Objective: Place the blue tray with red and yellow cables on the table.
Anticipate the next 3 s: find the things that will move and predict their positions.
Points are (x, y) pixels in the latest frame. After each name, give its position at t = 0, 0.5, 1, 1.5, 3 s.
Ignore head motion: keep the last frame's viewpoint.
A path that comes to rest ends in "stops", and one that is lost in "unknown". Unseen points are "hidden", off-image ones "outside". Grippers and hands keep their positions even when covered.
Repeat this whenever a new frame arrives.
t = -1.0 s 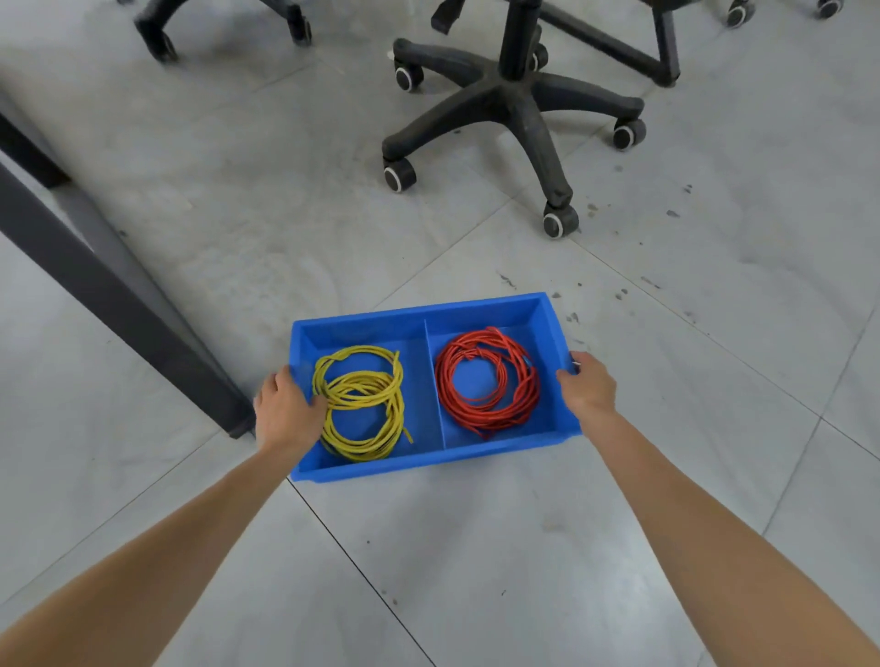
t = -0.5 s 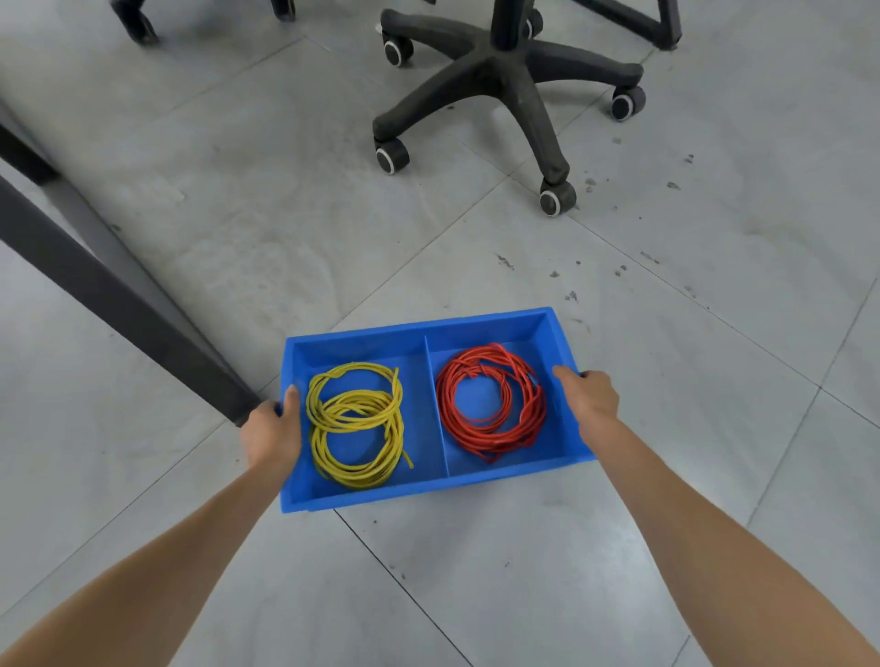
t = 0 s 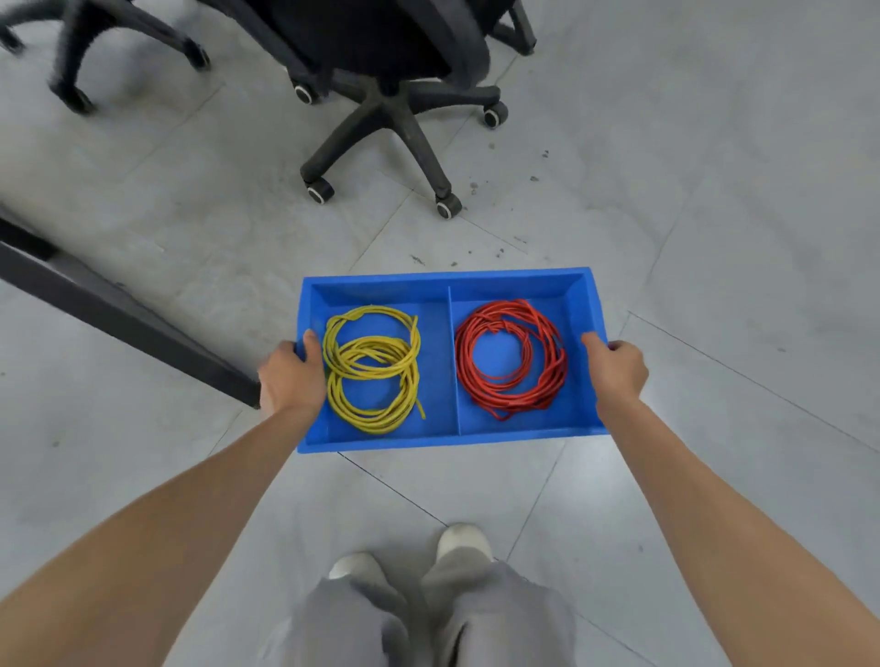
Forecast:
blue tray with red and yellow cables: (452, 360) hidden hidden hidden outside

